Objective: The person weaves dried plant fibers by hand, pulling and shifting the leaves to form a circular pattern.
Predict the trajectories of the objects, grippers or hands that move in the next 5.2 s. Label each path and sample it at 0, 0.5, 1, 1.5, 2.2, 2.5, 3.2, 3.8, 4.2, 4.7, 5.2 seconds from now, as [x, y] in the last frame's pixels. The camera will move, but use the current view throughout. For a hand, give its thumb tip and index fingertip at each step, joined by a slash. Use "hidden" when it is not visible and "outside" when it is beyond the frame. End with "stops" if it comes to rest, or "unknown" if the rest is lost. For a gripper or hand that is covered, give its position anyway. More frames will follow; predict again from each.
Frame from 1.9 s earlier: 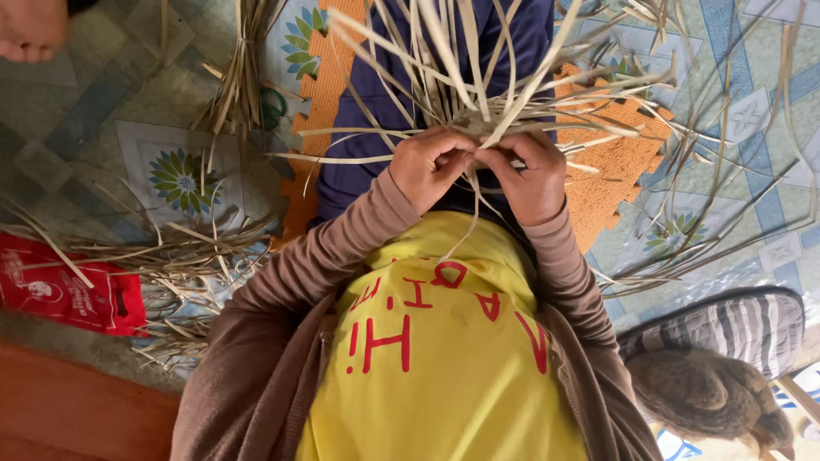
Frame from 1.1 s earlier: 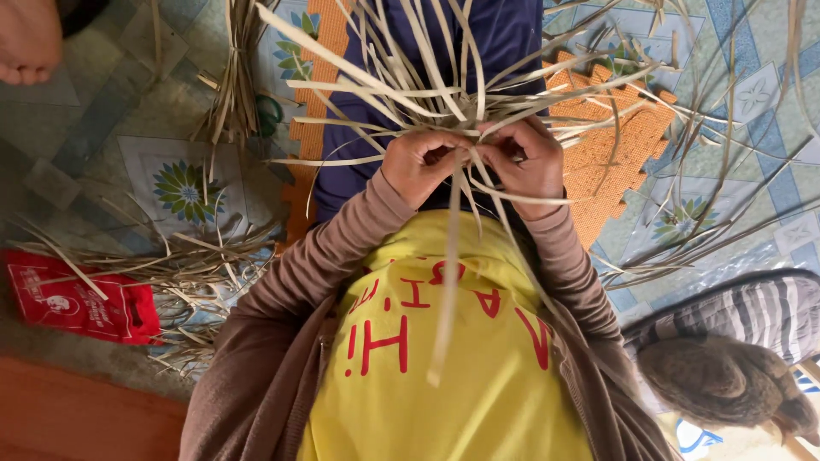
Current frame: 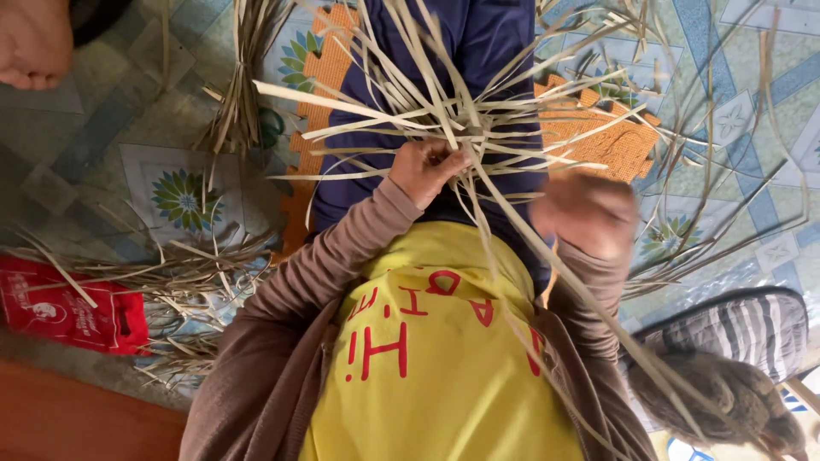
woven dried-leaf piece with loose strands: [466, 132] [461, 129] [469, 133] [448, 142] [459, 140] [462, 137] [464, 136] [462, 135] [467, 139] [461, 142] [462, 144]
left hand: [465, 152]/[460, 167] [469, 150]/[463, 153] [479, 151]/[469, 143] [430, 177]/[416, 189] [457, 153]/[452, 151] [458, 155]/[461, 154] [459, 154]/[464, 148] [456, 148]/[462, 148] [460, 167]/[464, 168] [460, 156]/[460, 158] [459, 143]/[465, 159]
right hand: [538, 215]/[541, 218] [466, 157]/[475, 137] [523, 202]/[547, 134] [483, 156]/[464, 132] [462, 159]/[463, 138] [465, 158]/[473, 155] [471, 160]/[477, 160] [494, 153]/[501, 160] [457, 185]/[486, 161] [546, 248]/[536, 222] [453, 187]/[466, 159]

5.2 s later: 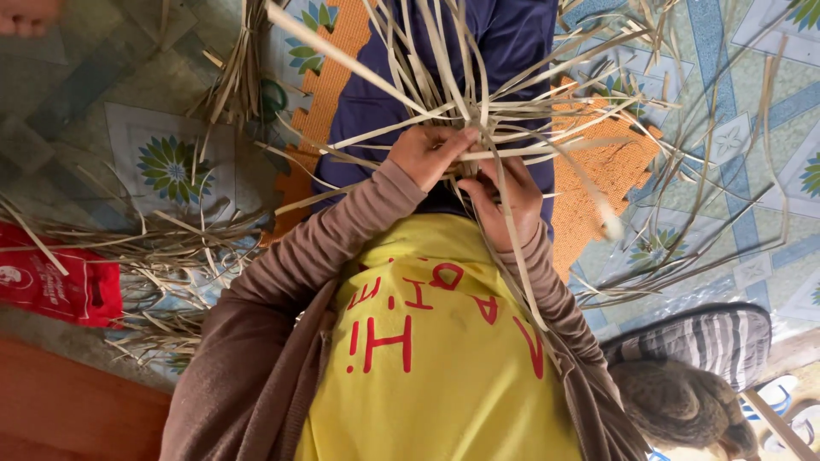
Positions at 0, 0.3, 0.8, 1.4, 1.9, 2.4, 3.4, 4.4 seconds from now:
left hand: [468, 135]/[471, 152] [424, 169]/[449, 133] [427, 174]/[421, 137] [458, 147]/[450, 147] [468, 152]/[475, 159] [470, 151]/[482, 148] [470, 165]/[455, 153] [478, 161]/[463, 156]
right hand: [459, 179]/[476, 152] [467, 172]/[479, 139] [455, 178]/[472, 140] [475, 171]/[467, 144] [478, 156]/[481, 148] [485, 142]/[492, 140] [474, 170]/[482, 158] [480, 182]/[487, 161]

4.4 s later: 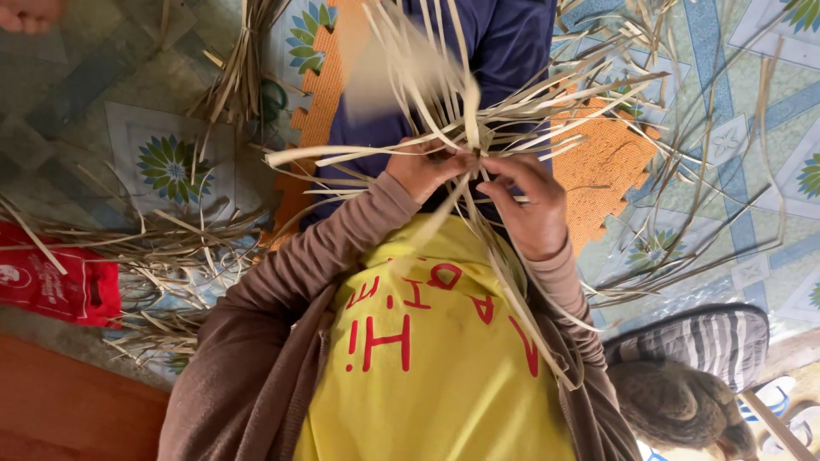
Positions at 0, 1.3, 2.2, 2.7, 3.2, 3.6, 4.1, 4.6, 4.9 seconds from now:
left hand: [476, 161]/[461, 156] [467, 156]/[471, 154] [465, 170]/[478, 169] [465, 163]/[466, 160] [472, 170]/[472, 160] [463, 157]/[460, 152] [453, 157]/[450, 154] [465, 175]/[457, 167] [454, 172]/[456, 173]
right hand: [478, 182]/[485, 161] [479, 181]/[468, 171] [485, 154]/[482, 159] [482, 168]/[489, 165] [447, 206]/[441, 196] [477, 164]/[473, 150] [472, 187]/[464, 181] [483, 191]/[476, 199] [440, 175]/[452, 169]

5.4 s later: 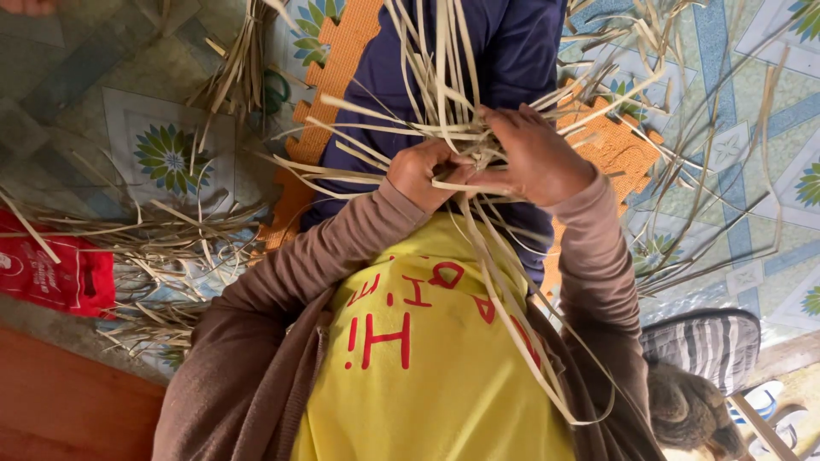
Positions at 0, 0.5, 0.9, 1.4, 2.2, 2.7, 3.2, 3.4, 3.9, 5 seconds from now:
woven dried-leaf piece with loose strands: [474, 146] [482, 134] [484, 125] [488, 110] [496, 131] [509, 120] [511, 126] [517, 131] [500, 122] [514, 128]
left hand: [471, 170]/[458, 163] [486, 142]/[484, 140] [473, 85]/[462, 103] [278, 43]/[231, 14] [497, 143]/[475, 131] [493, 118]/[486, 124] [485, 148]/[486, 132] [488, 151]/[489, 137] [485, 133]/[474, 125] [492, 123]/[489, 126]
right hand: [462, 177]/[483, 110] [461, 198]/[504, 90] [491, 153]/[514, 84] [505, 136]/[508, 92] [510, 153]/[507, 138] [620, 219]/[654, 175] unknown

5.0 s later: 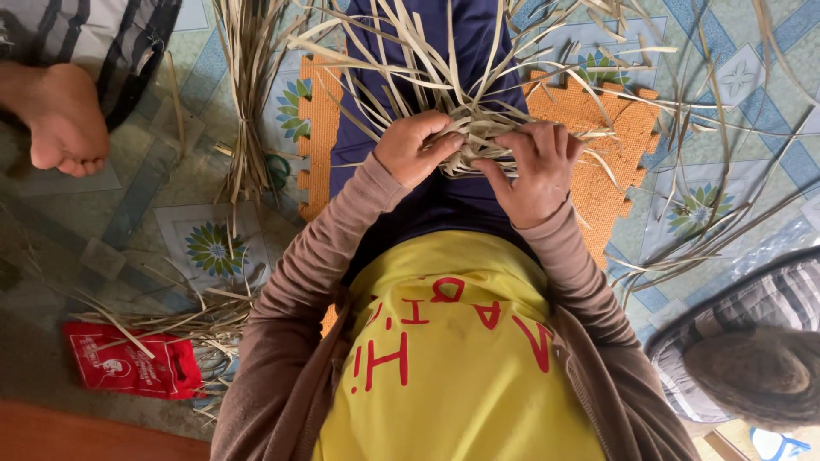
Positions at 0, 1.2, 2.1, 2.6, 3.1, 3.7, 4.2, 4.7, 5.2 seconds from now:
woven dried-leaf piece with loose strands: [474, 133] [479, 125] [480, 116] [475, 111] [477, 105] [473, 91] [448, 98] [466, 93] [455, 103]
left hand: [458, 135]/[458, 138] [415, 123]/[428, 103] [458, 275]/[478, 257] [394, 148]/[401, 129] [463, 67]/outside outside/[405, 8] [392, 0]/outside outside [357, 6]/outside
right hand: [468, 155]/[495, 143] [509, 124]/[513, 127] [511, 123]/[517, 119] [501, 118]/[510, 116] [499, 121]/[506, 119] [519, 114]/[522, 116] [563, 161]/[568, 146] [696, 134]/[702, 130] [564, 152]/[568, 130]

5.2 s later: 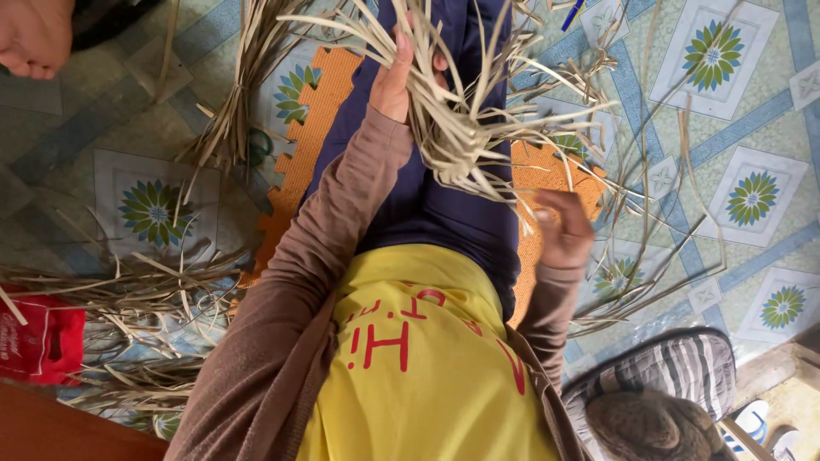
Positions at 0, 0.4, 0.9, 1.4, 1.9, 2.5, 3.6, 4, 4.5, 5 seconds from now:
woven dried-leaf piece with loose strands: [456, 146] [448, 152] [445, 151] [448, 149] [448, 149] [448, 146] [444, 136] [445, 134] [453, 148] [449, 146]
left hand: [399, 40]/[422, 25] [413, 49]/[441, 10] [305, 72]/[214, 37] [382, 178]/[369, 177] [442, 169]/[425, 154] [447, 163]/[429, 153] [445, 158]/[447, 139] [428, 150]/[442, 143] [445, 167]/[449, 156] [446, 170]/[445, 152]
right hand: [539, 208]/[545, 192] [452, 188]/[478, 134] [436, 168]/[463, 122] [445, 167]/[469, 128] [456, 164]/[474, 133] [454, 165]/[474, 135] [447, 145]/[450, 136] [441, 148]/[445, 142] [499, 124]/[504, 112] [453, 156]/[469, 131]

